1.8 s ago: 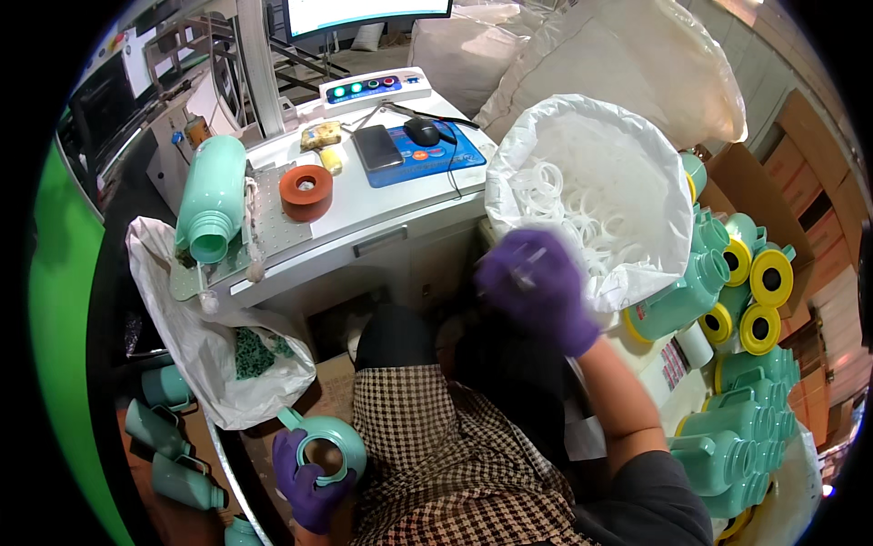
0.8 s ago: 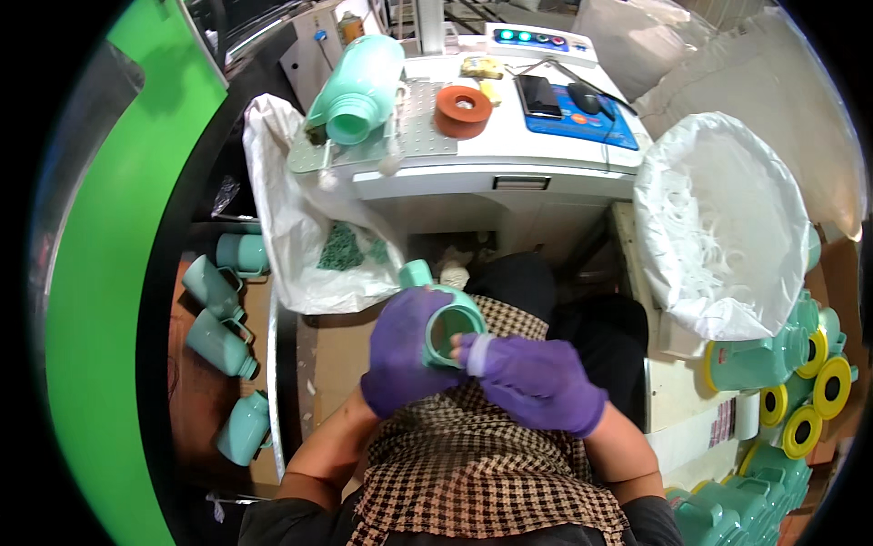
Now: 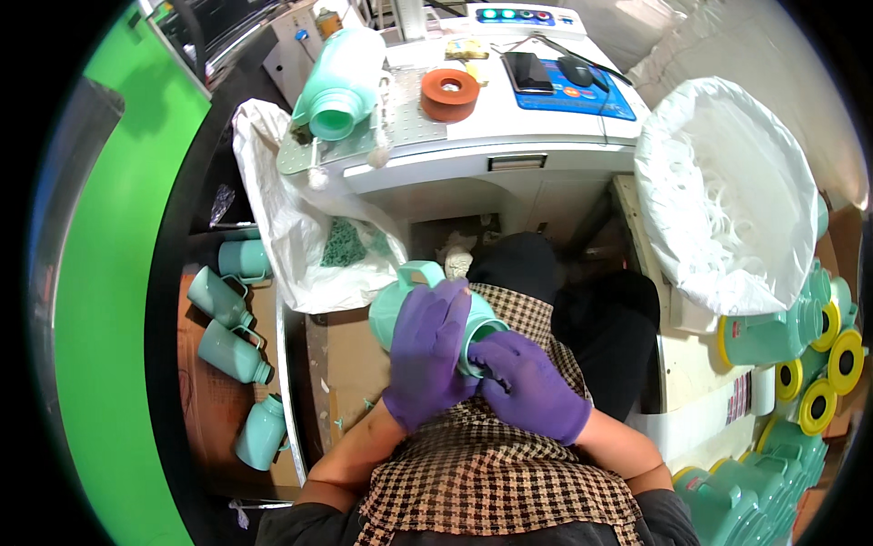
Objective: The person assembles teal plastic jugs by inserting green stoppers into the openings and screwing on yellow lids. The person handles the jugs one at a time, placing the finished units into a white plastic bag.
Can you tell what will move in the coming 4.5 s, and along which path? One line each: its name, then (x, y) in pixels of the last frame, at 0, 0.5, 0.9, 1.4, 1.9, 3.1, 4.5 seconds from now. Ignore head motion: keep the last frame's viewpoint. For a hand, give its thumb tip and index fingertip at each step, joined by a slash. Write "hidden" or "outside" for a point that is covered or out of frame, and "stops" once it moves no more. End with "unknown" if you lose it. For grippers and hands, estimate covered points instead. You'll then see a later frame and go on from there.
teal plastic jug: (426, 319) (488, 317) (474, 306) (491, 307) (509, 313) (374, 317) (333, 76)
teal plastic jug: (342, 82) (342, 82) (342, 82) (342, 82) (342, 82) (342, 82) (548, 407)
small red sticker: hidden hidden hidden (704, 394) (695, 367) hidden hidden
left hand: (490, 357)/(477, 298) (457, 391)/(479, 404) (458, 397)/(479, 401) (470, 393)/(491, 405) (482, 385)/(505, 397) (338, 389)/(306, 357) (379, 127)/(322, 90)
right hand: (490, 382)/(474, 355) (720, 395)/(723, 391) (713, 398)/(723, 393) (699, 399)/(706, 399) (698, 372)/(699, 372) (496, 200)/(489, 152) (606, 429)/(620, 401)

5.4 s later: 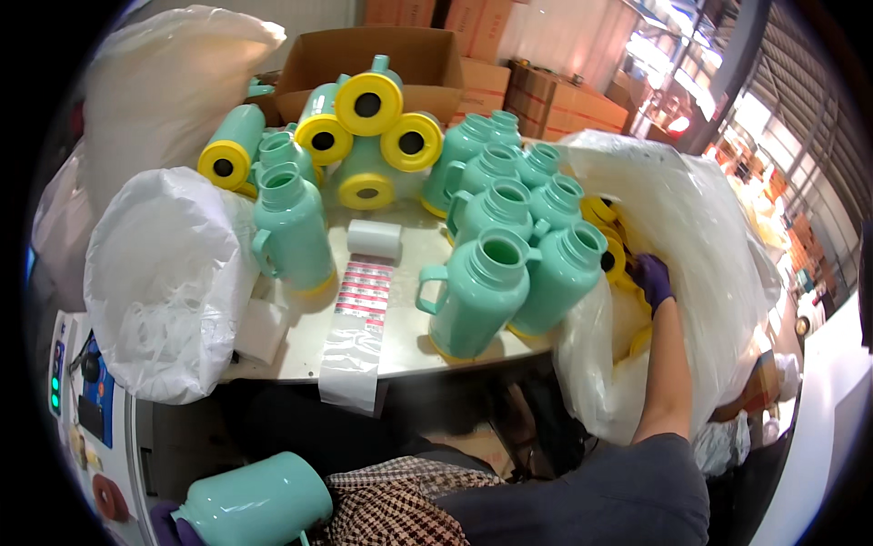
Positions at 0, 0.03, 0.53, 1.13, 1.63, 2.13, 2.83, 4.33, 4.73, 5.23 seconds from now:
teal plastic jug: (256, 502) (254, 499) (239, 490) (256, 456) (228, 487) (243, 500) (253, 62) (261, 112) stops
teal plastic jug: (281, 157) (281, 157) (281, 157) (281, 157) (281, 157) (281, 157) (281, 157) (202, 87) (186, 122) (194, 118)
teal plastic jug: (292, 232) (292, 232) (292, 232) (292, 232) (292, 232) (292, 232) (292, 232) (292, 232) (292, 232) (276, 197)
yellow screw lid: hidden hidden hidden (235, 371) (257, 390) (302, 475) (275, 75) (259, 124) stops
small red sticker: hidden hidden (283, 517) (316, 447) (278, 463) (309, 538) hidden hidden hidden hidden
left hand: (178, 518)/(167, 506) (176, 515)/(165, 503) (182, 536)/(176, 522) (200, 535)/(203, 514) outside/(191, 535) (173, 512)/(180, 495) (203, 444)/(200, 431) (225, 438)/(224, 429) (226, 439)/(227, 430) (245, 434)/(244, 425)
right hand: (624, 268)/(624, 266) (631, 260)/(634, 257) (609, 260)/(618, 256) (268, 406)/(236, 330) (270, 402)/(247, 387) (316, 482)/(214, 463) (284, 67)/(283, 34) (191, 126)/(176, 103) (196, 166)/(184, 146) (294, 198)/(286, 162)

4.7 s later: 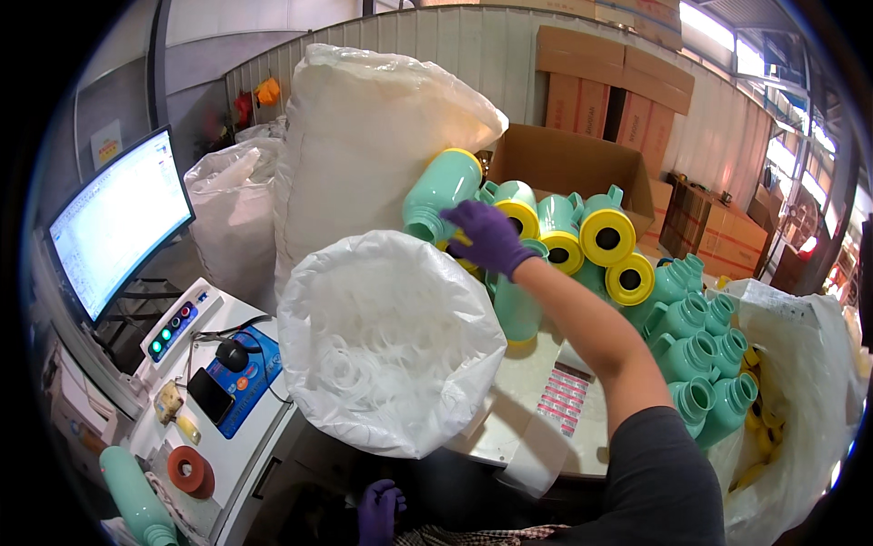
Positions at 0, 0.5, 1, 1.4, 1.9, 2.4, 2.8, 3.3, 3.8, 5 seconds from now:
teal plastic jug: (518, 303) (538, 306) (592, 109) (558, 173) (574, 189) stops
teal plastic jug: (686, 405) (686, 405) (686, 405) (686, 405) (686, 405) (691, 344) (516, 144) (475, 191) hidden hidden
left hand: (392, 490)/(394, 483) (413, 491)/(412, 483) (417, 493)/(413, 482) (415, 496)/(413, 488) (422, 499)/(420, 488) (420, 502)/(419, 493) (430, 498)/(429, 489) (424, 490)/(421, 478) outside unknown
right hand: (453, 243)/(444, 217) (547, 309)/(542, 271) (601, 158)/(646, 144) (540, 195)/(575, 180) (688, 400)/(682, 343) (754, 317)/(762, 276) (517, 168)/(527, 142) (483, 204)/(505, 160) (422, 532)/(415, 537) outside

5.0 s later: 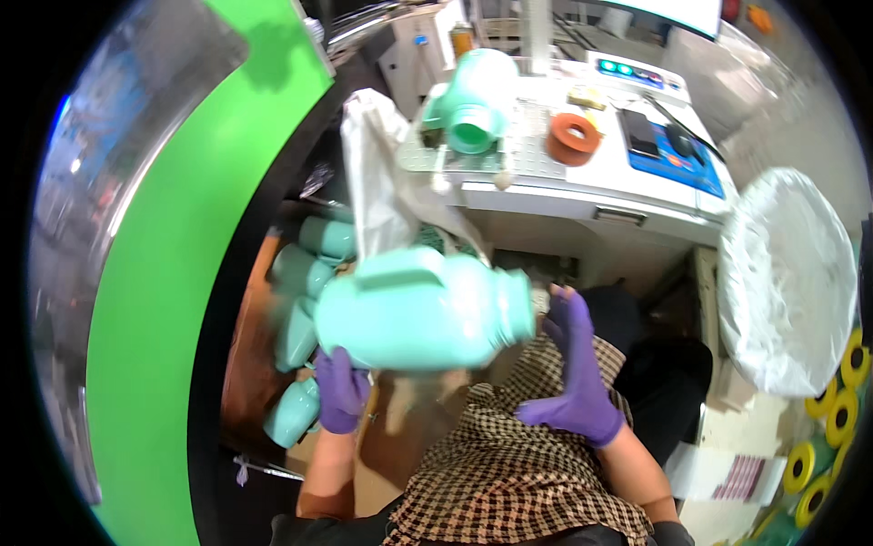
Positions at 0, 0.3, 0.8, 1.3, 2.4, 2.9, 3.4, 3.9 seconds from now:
teal plastic jug: (420, 313) (512, 349) (524, 343) (512, 339) (480, 373) (520, 342) (505, 332) (519, 341)
translucent white ring: hidden hidden hidden hidden hidden (779, 285) (618, 339) (590, 366)
small teal plastic insert: hidden (576, 361) (537, 352) (550, 395) hidden hidden hidden hidden
left hand: (355, 355)/(347, 330) (442, 343)/(456, 329) (545, 378)/(528, 304) (557, 403)/(572, 356) (484, 409)/(476, 388) (527, 376)/(509, 362) (510, 358)/(501, 314) (532, 374)/(519, 318)
right hand: (515, 420)/(562, 293) (545, 388)/(586, 316) (534, 418)/(550, 362) (536, 419)/(553, 386) (457, 301)/(453, 259) (772, 286)/(783, 278) (641, 340)/(640, 319) (583, 383)/(593, 373)

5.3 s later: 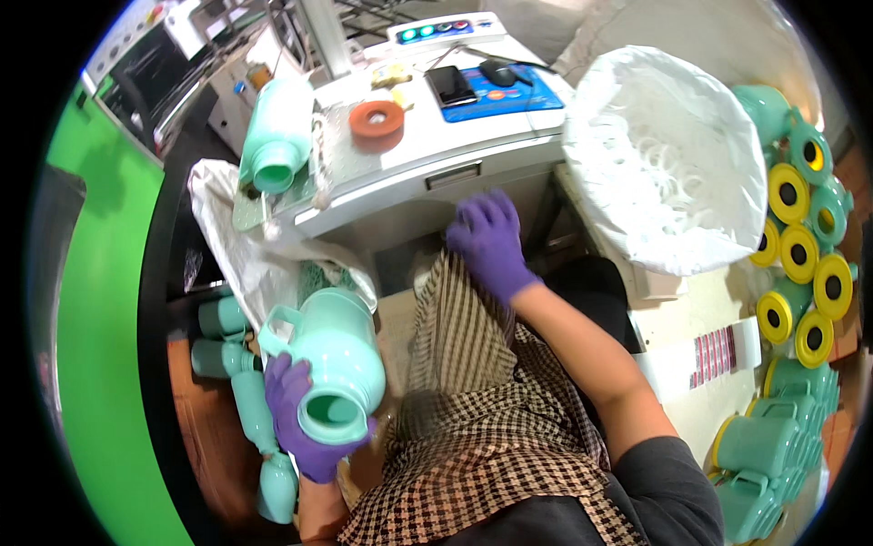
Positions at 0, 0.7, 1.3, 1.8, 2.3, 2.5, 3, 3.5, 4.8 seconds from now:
teal plastic jug: (280, 132) (280, 132) (280, 132) (280, 132) (280, 132) (286, 126) (518, 383) (477, 408) (445, 303)
teal plastic jug: (334, 360) (462, 328) (475, 326) (476, 329) (298, 376) (221, 374) (250, 154) (254, 145) (229, 172)
small red sticker: hidden (693, 375) (610, 329) (489, 291) hidden hidden hidden hidden hidden
left hand: (373, 415)/(308, 371) (440, 390)/(481, 413) (464, 392)/(496, 399) (472, 409)/(504, 418) (296, 446)/(263, 436) (272, 440)/(231, 450) (302, 207)/(271, 185) (304, 177)/(261, 158) (369, 257)/(379, 235)
right hand: (457, 240)/(464, 239) (685, 381)/(696, 376) (623, 329)/(623, 330) (494, 288)/(510, 281) (361, 228)/(332, 204) (311, 185)/(302, 176) (638, 364)/(634, 338) (563, 419)/(566, 374) outside

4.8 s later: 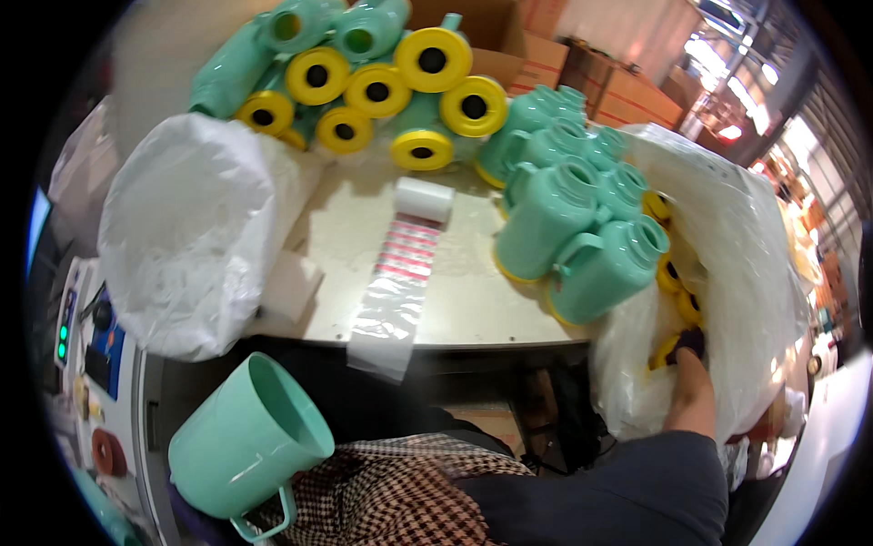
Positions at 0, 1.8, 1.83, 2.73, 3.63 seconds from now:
teal plastic jug: (248, 444) (263, 459) (256, 457) (614, 67) hidden
yellow screw lid: (667, 351) (336, 391) (326, 389) (606, 109) hidden
left hand: (178, 475)/(172, 454) (213, 510)/(201, 486) (202, 507)/(195, 483) (266, 465)/(262, 449) outside
right hand: (679, 370)/(690, 351) (339, 392)/(314, 357) (346, 415)/(315, 356) (604, 93)/(617, 77) (313, 365)/(296, 367)

